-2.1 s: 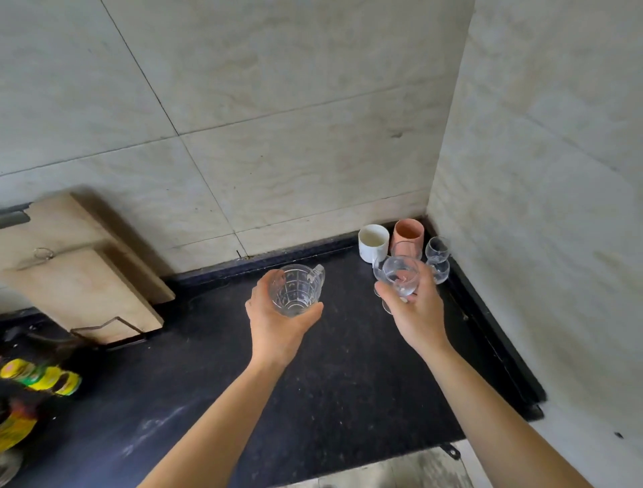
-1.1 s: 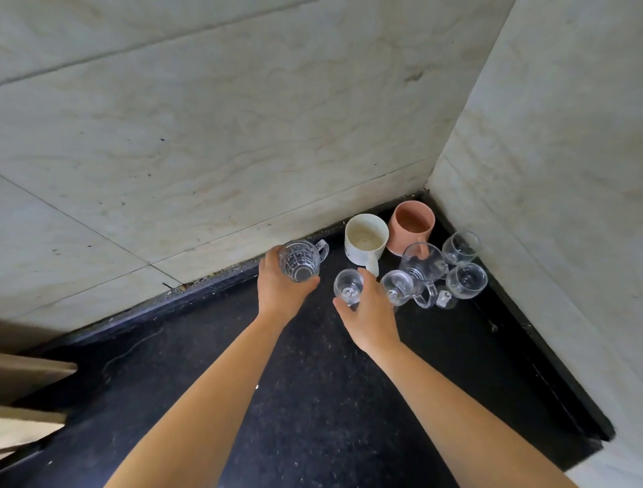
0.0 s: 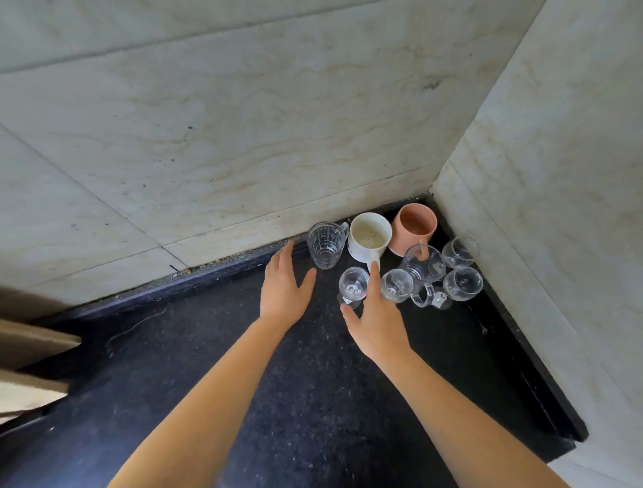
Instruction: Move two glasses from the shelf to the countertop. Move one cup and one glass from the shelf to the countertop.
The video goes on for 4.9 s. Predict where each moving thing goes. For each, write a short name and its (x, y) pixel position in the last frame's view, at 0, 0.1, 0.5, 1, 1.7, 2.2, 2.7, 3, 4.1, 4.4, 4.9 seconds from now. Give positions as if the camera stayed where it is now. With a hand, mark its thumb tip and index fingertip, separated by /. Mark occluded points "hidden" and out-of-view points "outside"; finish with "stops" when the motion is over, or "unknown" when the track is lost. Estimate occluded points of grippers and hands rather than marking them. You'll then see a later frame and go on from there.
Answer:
left hand: (313, 270)/(289, 242) (293, 284)/(273, 259) (133, 484)/(61, 469) unknown
right hand: (344, 302)/(378, 258) (350, 304)/(378, 258) (259, 371)/(259, 304) unknown

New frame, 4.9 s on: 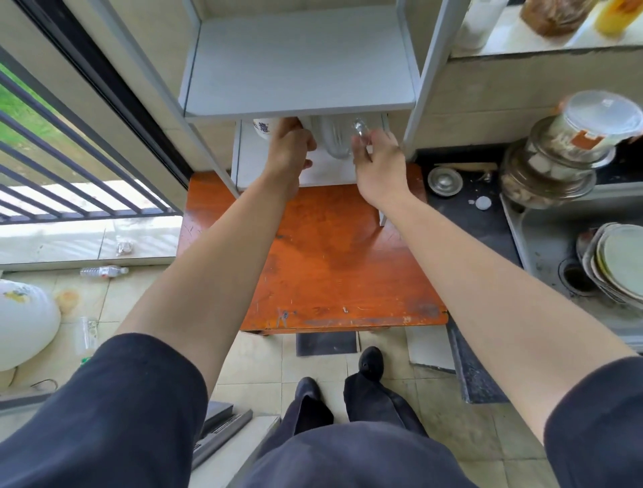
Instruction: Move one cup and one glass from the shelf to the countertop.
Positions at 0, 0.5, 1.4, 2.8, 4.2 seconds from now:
white mug with dark print: (267, 128) (289, 156) outside hidden hidden
ribbed clear glass mug: (341, 135) (347, 150) outside hidden hidden
left hand: (305, 146)/(314, 128) (273, 163)/(289, 187) (632, 315)/(619, 347) unknown
right hand: (359, 136)/(360, 143) (353, 152)/(340, 187) outside unknown

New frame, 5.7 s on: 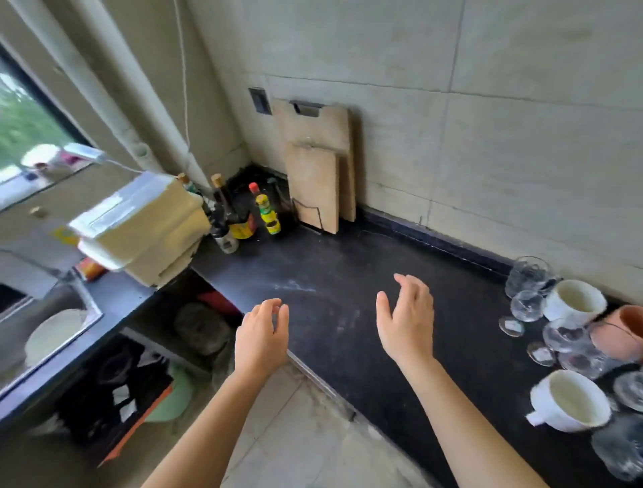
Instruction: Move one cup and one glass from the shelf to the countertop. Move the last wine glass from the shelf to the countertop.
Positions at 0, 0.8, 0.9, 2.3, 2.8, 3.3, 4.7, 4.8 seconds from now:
left hand: (284, 307)/(280, 302) outside outside outside outside outside outside outside
right hand: (382, 295)/(397, 278) outside outside outside outside outside outside outside

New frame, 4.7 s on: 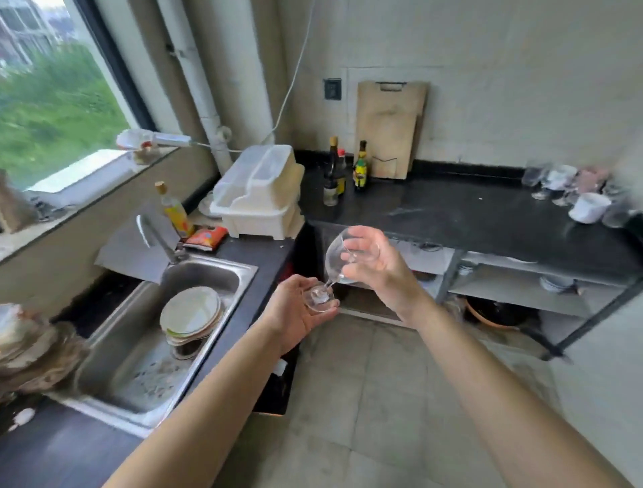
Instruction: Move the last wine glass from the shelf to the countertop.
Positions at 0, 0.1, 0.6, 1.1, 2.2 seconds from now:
tall wine glass: (344, 265) (379, 253) (462, 181) (519, 150) (529, 167)
left hand: (313, 285)/(321, 282) (349, 274)/(355, 273) (437, 197)/(440, 202) (490, 161)/(493, 172) (493, 198)/(485, 201)
right hand: (342, 268)/(346, 233) (382, 256)/(384, 225) (469, 178)/(475, 164) (523, 143)/(532, 134) (519, 168)/(533, 166)

